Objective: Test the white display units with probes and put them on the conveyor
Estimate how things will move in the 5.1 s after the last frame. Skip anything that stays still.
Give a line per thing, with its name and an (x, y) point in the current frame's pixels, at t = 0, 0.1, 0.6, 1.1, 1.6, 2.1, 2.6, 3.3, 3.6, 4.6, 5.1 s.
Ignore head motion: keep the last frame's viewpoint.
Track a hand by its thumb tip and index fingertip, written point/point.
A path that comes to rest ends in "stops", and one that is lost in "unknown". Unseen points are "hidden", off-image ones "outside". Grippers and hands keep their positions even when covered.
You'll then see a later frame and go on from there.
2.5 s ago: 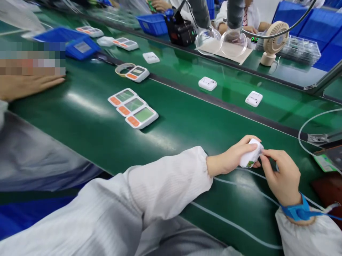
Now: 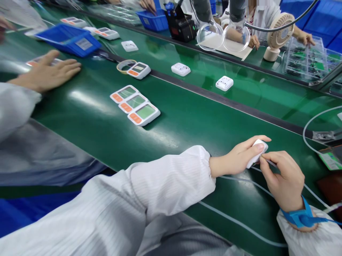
white display unit with orange buttons: (257, 153) (257, 153) (252, 144) (263, 146) (262, 146) (262, 146) (262, 146) (262, 146) (262, 146) (280, 137) (286, 135)
thin translucent probe tube: (307, 188) (307, 187) (295, 170) (300, 168) (299, 168) (300, 168) (299, 167) (299, 167) (299, 167) (315, 151) (308, 167)
left hand: (266, 144)/(271, 142) (266, 146)/(271, 141) (267, 143)/(254, 125) (266, 157)/(263, 127) (265, 160)/(265, 132) (266, 159)/(266, 132) (266, 159)/(265, 132) (267, 159)/(265, 132) (267, 159)/(265, 132) (261, 157)/(265, 138) (253, 141)/(256, 135)
right hand: (262, 157)/(261, 161) (262, 156)/(260, 161) (256, 160)/(264, 139) (269, 147)/(267, 134) (266, 149)/(267, 135) (266, 149)/(267, 135) (266, 149)/(267, 135) (266, 149)/(267, 135) (266, 149)/(267, 135) (286, 145)/(292, 133) (259, 154)/(259, 148)

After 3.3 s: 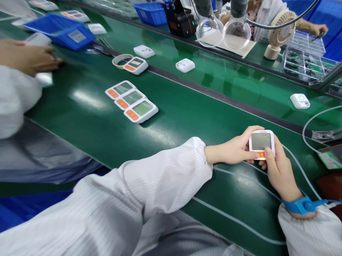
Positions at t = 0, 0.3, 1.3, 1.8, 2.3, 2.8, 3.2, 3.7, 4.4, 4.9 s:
white display unit with orange buttons: (262, 144) (262, 144) (280, 136) (286, 133) stops
white display unit with orange buttons: (141, 110) (141, 110) (141, 110) (141, 110) (146, 103) (174, 112) (259, 144) (253, 146) (253, 148) (255, 149)
thin translucent probe tube: (299, 166) (299, 166) (314, 150) (307, 166) stops
thin translucent probe tube: (259, 169) (259, 169) (259, 169) (253, 164) (251, 152) (251, 160) (277, 151) (271, 152) (269, 156) (270, 158)
left hand: (267, 158)/(265, 131) (267, 158)/(265, 130) (261, 156)/(265, 137) (253, 139)/(256, 134) (173, 108)/(157, 92) (186, 117)/(179, 105) (263, 133)/(262, 127) (260, 136)/(260, 134) (261, 139)/(262, 135) (260, 140)/(263, 135)
right hand: (265, 148)/(267, 134) (265, 147)/(267, 133) (285, 144)/(292, 132) (259, 153)/(258, 146) (252, 153)/(246, 152) (246, 156)/(241, 156) (265, 147)/(260, 145) (262, 152)/(259, 153) (260, 153)/(258, 156) (260, 153)/(258, 158)

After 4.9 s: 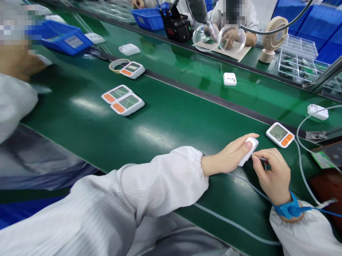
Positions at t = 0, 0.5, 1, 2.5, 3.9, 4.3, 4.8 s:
white display unit with orange buttons: (248, 151) (249, 152) (248, 152) (260, 149) stops
left hand: (254, 141)/(259, 137) (254, 145)/(260, 137) (255, 142)/(259, 138) (263, 162)/(257, 131) stops
right hand: (254, 155)/(253, 159) (254, 155)/(253, 160) (254, 155)/(254, 159) (266, 152)/(270, 135) stops

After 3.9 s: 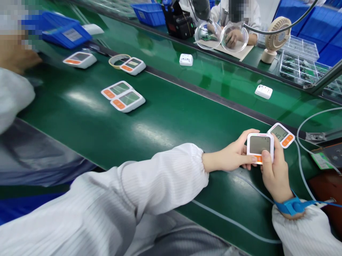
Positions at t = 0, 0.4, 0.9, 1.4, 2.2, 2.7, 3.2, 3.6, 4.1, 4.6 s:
white display unit with orange buttons: (260, 148) (260, 148) (260, 148) (260, 148) (260, 142) (258, 132) stops
white display unit with orange buttons: (128, 101) (128, 101) (128, 101) (128, 101) (128, 101) (128, 101) (128, 101) (128, 97) (194, 114) (244, 144)
thin translucent probe tube: (250, 183) (250, 183) (250, 183) (250, 183) (250, 183) (250, 183) (250, 183) (234, 160) (257, 154) (276, 152)
left hand: (264, 161)/(259, 134) (264, 161)/(259, 134) (264, 162)/(259, 133) (264, 161)/(260, 133) (256, 153)/(255, 129) (253, 152)/(255, 132) (244, 129)/(243, 122) (152, 97)/(139, 84) (204, 121)/(200, 103) (249, 140)/(254, 131)
right hand: (264, 152)/(269, 135) (264, 152)/(269, 136) (264, 151)/(269, 136) (264, 152)/(269, 135) (265, 146)/(268, 139) (265, 149)/(265, 136) (235, 170)/(237, 164) (241, 164)/(238, 166) (256, 157)/(254, 146) (263, 162)/(258, 149)

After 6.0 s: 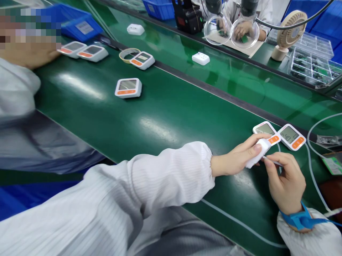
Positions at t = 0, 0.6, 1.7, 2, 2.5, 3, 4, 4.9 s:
white display unit with orange buttons: (258, 153) (259, 155) (258, 156) (259, 154) (254, 148) (269, 158) (267, 152) (267, 152)
left hand: (267, 146)/(274, 139) (265, 148)/(274, 143) (268, 154)/(271, 144) (268, 158)/(270, 142) (271, 153)/(260, 131) (270, 174)/(275, 136) (271, 166)/(271, 137) (271, 167)/(272, 137)
right hand: (267, 159)/(266, 160) (265, 160)/(264, 163) (264, 161)/(264, 165) (263, 162)/(264, 166) (263, 168)/(268, 154) (281, 162)/(285, 142) (269, 158)/(278, 138) (268, 157)/(279, 138)

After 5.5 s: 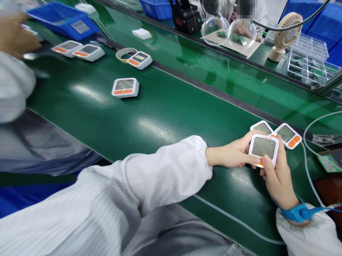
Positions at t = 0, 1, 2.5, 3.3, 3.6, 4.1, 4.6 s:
white display unit with orange buttons: (263, 151) (261, 153) outside (281, 158) stops
thin translucent probe tube: hidden hidden (307, 198) (301, 185) stops
thin translucent probe tube: (238, 222) (238, 222) (238, 222) (238, 222) (218, 221) (236, 178) (239, 173)
left hand: (267, 164)/(267, 136) (267, 164)/(265, 142) (258, 158)/(269, 148) (255, 149)/(261, 150) (254, 148)/(260, 149) (235, 116)/(239, 115) (170, 88)/(164, 84)
right hand: (265, 156)/(275, 136) (269, 156)/(273, 138) (327, 158)/outside (259, 171)/(261, 172) (211, 231)/(216, 219) (239, 177)/(236, 178) (244, 173)/(236, 169)

